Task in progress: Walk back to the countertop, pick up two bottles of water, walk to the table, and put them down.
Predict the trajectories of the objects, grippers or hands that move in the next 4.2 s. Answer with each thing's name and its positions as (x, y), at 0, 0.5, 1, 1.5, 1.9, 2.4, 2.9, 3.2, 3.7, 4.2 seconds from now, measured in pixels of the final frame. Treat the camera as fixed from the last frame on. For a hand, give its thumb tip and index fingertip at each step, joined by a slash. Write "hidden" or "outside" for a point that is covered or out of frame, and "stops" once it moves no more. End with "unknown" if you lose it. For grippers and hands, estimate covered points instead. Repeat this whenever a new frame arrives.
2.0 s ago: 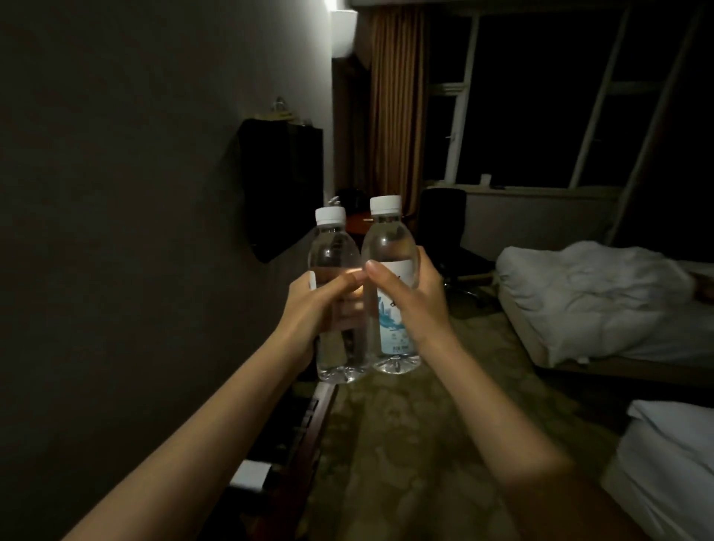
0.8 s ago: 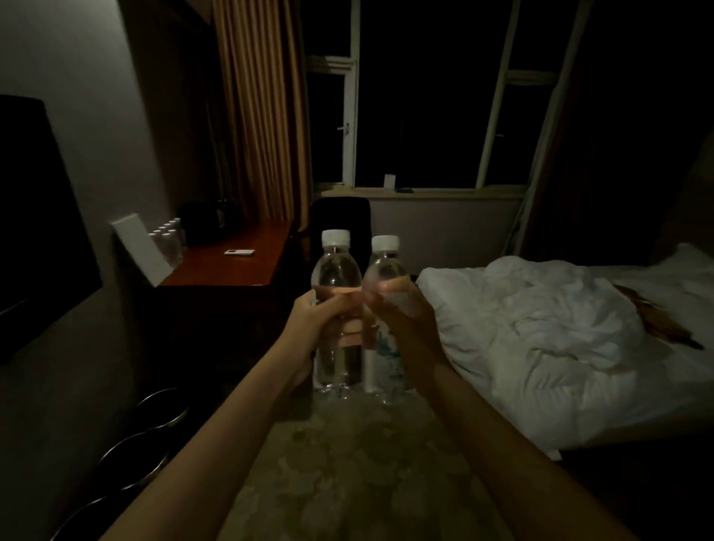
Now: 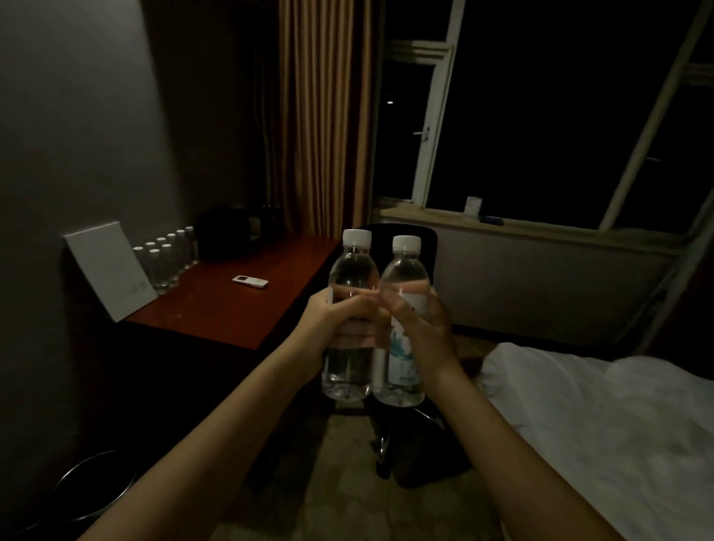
clear water bottle with white cap: (351, 318) (329, 228) (316, 199) (256, 190) (217, 192) (192, 221) (183, 253) stops
clear water bottle with white cap: (403, 323) (355, 229) (331, 200) (270, 186) (229, 189) (201, 218) (192, 245) (193, 248) (187, 254) (186, 261)
left hand: (374, 302)/(379, 300) (341, 213)/(338, 214) (326, 190)/(318, 188) (264, 182)/(256, 181) (225, 182)/(213, 185) (197, 217)/(188, 215) (191, 250)/(176, 251) (193, 250)/(176, 252) (191, 259)/(184, 262) (194, 257)/(194, 255)
right hand: (380, 295)/(386, 292) (341, 213)/(348, 211) (322, 188)/(322, 189) (264, 177)/(261, 178) (219, 181)/(219, 182) (191, 212)/(189, 213) (186, 247)/(184, 241) (190, 254)/(186, 243) (184, 255)/(182, 251) (192, 263)/(190, 264)

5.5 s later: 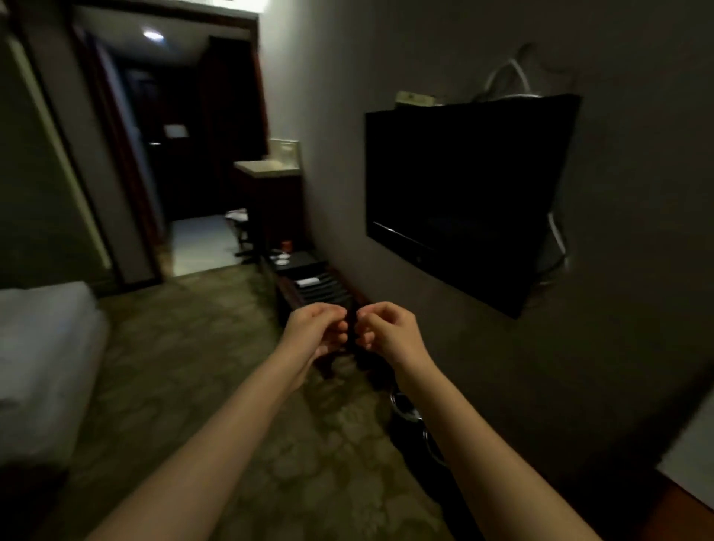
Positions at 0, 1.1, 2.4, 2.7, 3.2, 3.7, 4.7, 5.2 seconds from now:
left hand: (343, 313)/(348, 315) (121, 209)/(128, 209) (171, 157)/(170, 157) (185, 157)/(185, 157) (204, 153)/(204, 152) (232, 154)/(232, 153) (284, 147)/(284, 147) (285, 150)/(287, 148)
right hand: (359, 319)/(355, 319) (125, 207)/(122, 208) (176, 159)/(174, 158) (187, 154)/(186, 154) (203, 152)/(202, 152) (234, 153)/(232, 153) (284, 145)/(285, 145) (287, 149)/(290, 144)

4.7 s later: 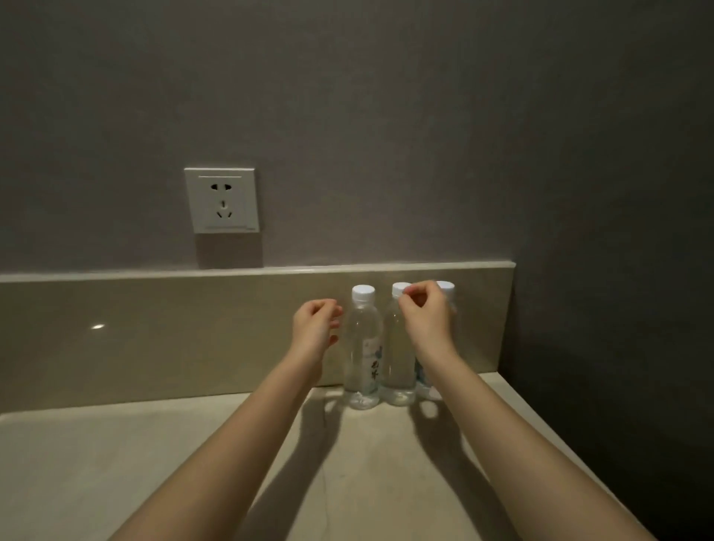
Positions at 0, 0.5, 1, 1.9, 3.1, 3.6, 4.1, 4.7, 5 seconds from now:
clear water bottle with white cap: (363, 348) (361, 345) (354, 351) (515, 361) hidden hidden hidden hidden hidden
clear water bottle with white cap: (399, 346) (399, 345) (394, 348) (571, 366) hidden hidden hidden hidden hidden
left hand: (335, 304)/(340, 303) (380, 316)/(374, 302) (374, 386)/(356, 348) (563, 401)/(532, 359) unknown
right hand: (401, 296)/(401, 294) (385, 311)/(394, 279) (369, 371)/(394, 334) (554, 387)/(555, 365) unknown

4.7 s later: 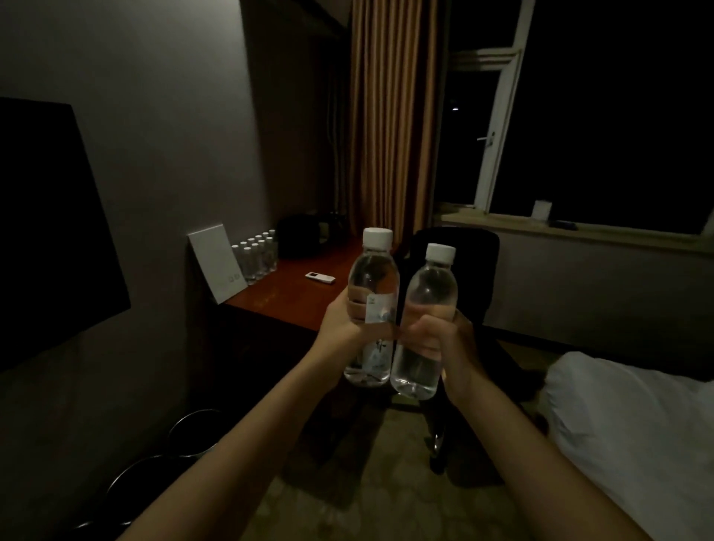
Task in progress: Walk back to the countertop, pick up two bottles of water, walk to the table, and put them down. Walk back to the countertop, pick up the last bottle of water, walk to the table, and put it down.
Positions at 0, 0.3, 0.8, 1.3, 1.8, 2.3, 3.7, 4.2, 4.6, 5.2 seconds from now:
clear water bottle with white cap: (371, 310) (355, 257) (357, 224) (340, 216) (315, 211) (302, 220) (277, 251) (276, 251) (277, 249) (275, 254)
clear water bottle with white cap: (426, 323) (387, 263) (378, 223) (356, 211) (326, 207) (310, 214) (284, 243) stops
left hand: (399, 327)/(385, 299) (375, 264)/(363, 247) (369, 228)/(361, 219) (349, 220)/(343, 211) (323, 214)/(316, 207) (310, 223)/(300, 218) (283, 252)/(274, 255) (283, 253)/(281, 257) (284, 254)/(283, 253) (279, 258)/(278, 265)
right hand: (414, 328)/(400, 320) (371, 266)/(370, 260) (371, 225)/(367, 222) (350, 215)/(349, 212) (322, 212)/(320, 209) (307, 222)/(304, 219) (282, 253)/(278, 249) (283, 254)/(278, 249) (282, 255)/(278, 251) (280, 257)/(280, 255)

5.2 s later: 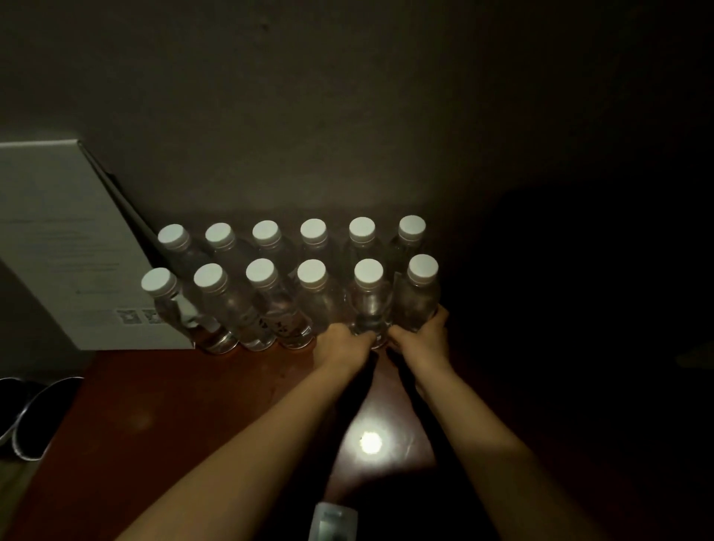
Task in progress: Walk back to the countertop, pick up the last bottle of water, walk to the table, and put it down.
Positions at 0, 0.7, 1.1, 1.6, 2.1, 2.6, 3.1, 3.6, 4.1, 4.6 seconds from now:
left hand: (372, 328)/(359, 340) (332, 335)/(340, 345) outside unknown
right hand: (377, 328)/(422, 301) (337, 342)/(333, 354) outside unknown

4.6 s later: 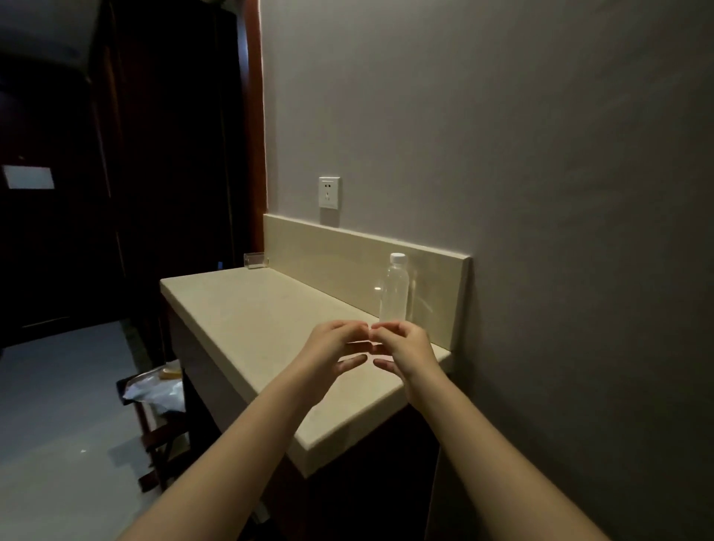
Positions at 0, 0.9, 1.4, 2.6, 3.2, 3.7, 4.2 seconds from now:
clear water bottle with white cap: (394, 293) (390, 294) (491, 342) hidden hidden hidden hidden
left hand: (366, 330)/(376, 332) (378, 308)/(395, 297) (471, 365)/(510, 344) unknown
right hand: (370, 331)/(370, 328) (389, 306)/(396, 293) (498, 355)/(504, 336) unknown

